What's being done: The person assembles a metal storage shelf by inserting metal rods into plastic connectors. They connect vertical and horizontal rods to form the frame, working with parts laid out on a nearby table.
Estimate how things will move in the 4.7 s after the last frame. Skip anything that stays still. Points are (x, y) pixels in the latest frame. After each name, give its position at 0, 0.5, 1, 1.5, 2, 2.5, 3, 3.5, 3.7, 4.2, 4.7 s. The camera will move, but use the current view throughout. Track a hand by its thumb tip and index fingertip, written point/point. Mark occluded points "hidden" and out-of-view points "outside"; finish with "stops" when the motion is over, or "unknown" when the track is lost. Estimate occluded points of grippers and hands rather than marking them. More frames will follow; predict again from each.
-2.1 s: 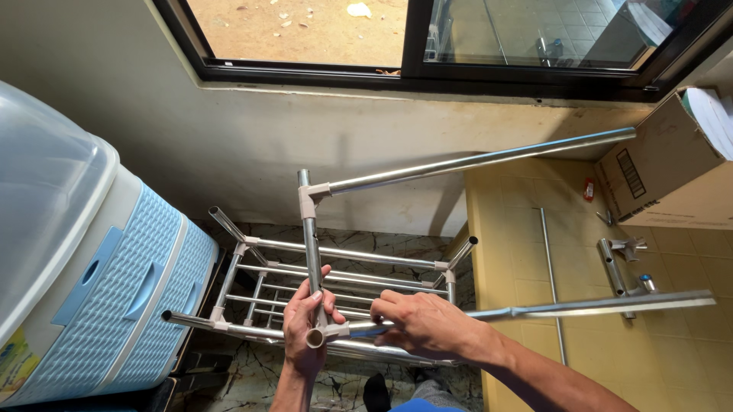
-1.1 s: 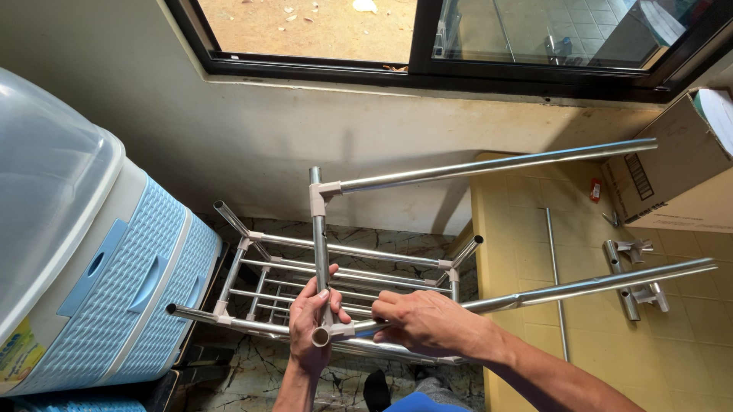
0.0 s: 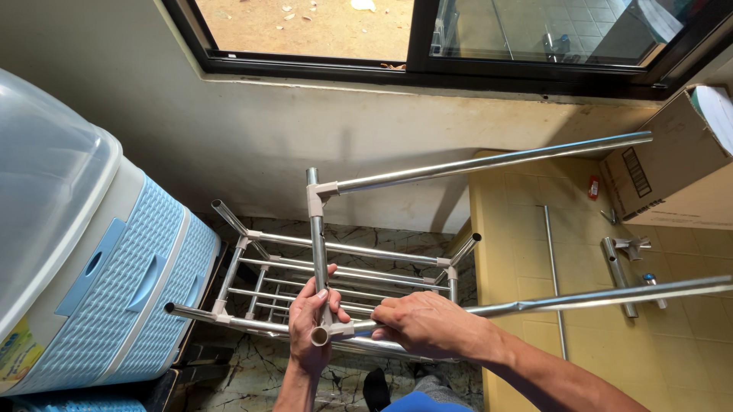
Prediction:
right hand: (372, 339)/(390, 328) (372, 345)/(382, 329) (379, 340)/(390, 321) (376, 339)/(384, 322) (381, 333)/(390, 316) (384, 328)/(387, 310) (381, 331)/(392, 311) (381, 335)/(393, 317) (379, 335)/(398, 330) (379, 334)/(391, 326) (378, 334)/(390, 321)

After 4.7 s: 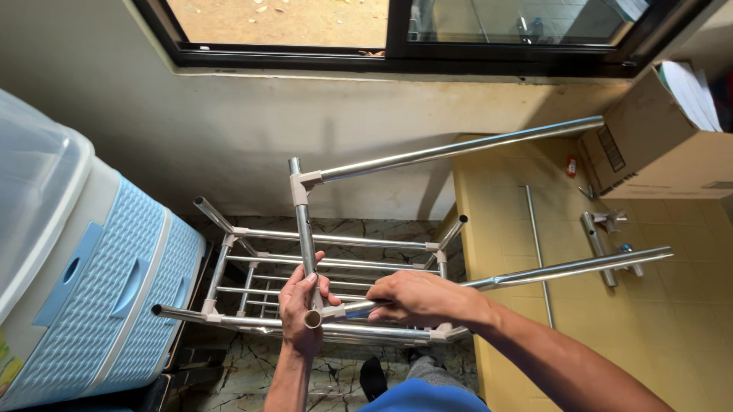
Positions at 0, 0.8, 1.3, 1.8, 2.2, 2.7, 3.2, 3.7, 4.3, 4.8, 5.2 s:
U-shaped metal rod frame with plastic connectors: (305, 232) (300, 228) (305, 229) (305, 228) (311, 229) (310, 232) (327, 228) (319, 224) (318, 220) (320, 225) (326, 233)
left hand: (311, 275)/(322, 252) (306, 271)/(318, 249) (309, 273)/(321, 251) (311, 272)/(321, 249) (313, 272)/(325, 251) (314, 273)/(326, 253) (328, 272)/(341, 252) (320, 266)/(333, 247) (317, 261)/(332, 245) (319, 267)/(332, 249) (325, 273)/(339, 258)
right hand: (372, 322)/(383, 308) (374, 313)/(378, 295) (370, 318)/(378, 300) (365, 317)/(376, 304) (369, 327)/(374, 302) (369, 328)/(378, 304) (362, 317)/(372, 320) (367, 318)/(384, 303) (370, 318)/(381, 298) (367, 313)/(390, 307) (370, 314)/(389, 323)

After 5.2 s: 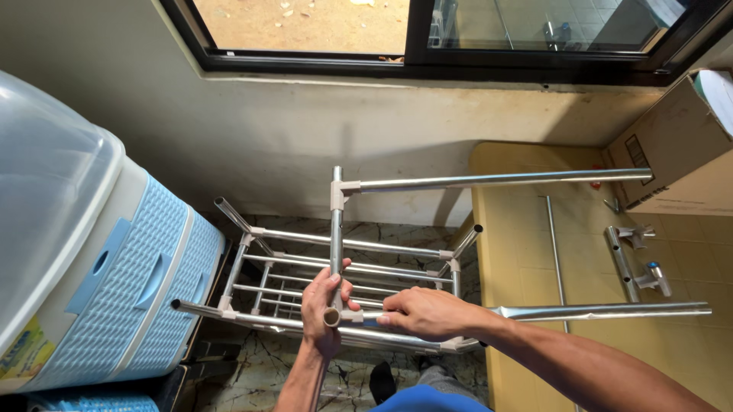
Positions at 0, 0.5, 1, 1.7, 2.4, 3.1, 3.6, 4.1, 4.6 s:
U-shaped metal rod frame with plastic connectors: (337, 236) (333, 229) (329, 234) (336, 232) (325, 233) (305, 238) (281, 232) (299, 186) (274, 188)
left hand: (335, 275)/(349, 260) (330, 271)/(345, 254) (327, 274)/(343, 258) (330, 271)/(347, 257) (318, 276)/(334, 258) (299, 280)/(315, 264) (263, 272)/(286, 257) (255, 290)/(269, 280) (364, 292)/(366, 282)
right hand: (379, 318)/(397, 327) (371, 317)/(391, 324) (380, 330)/(398, 317) (381, 323)/(408, 324) (370, 328)/(389, 332) (424, 341)/(430, 337) (450, 332)/(448, 319) (433, 316)/(433, 302) (405, 321)/(407, 302)

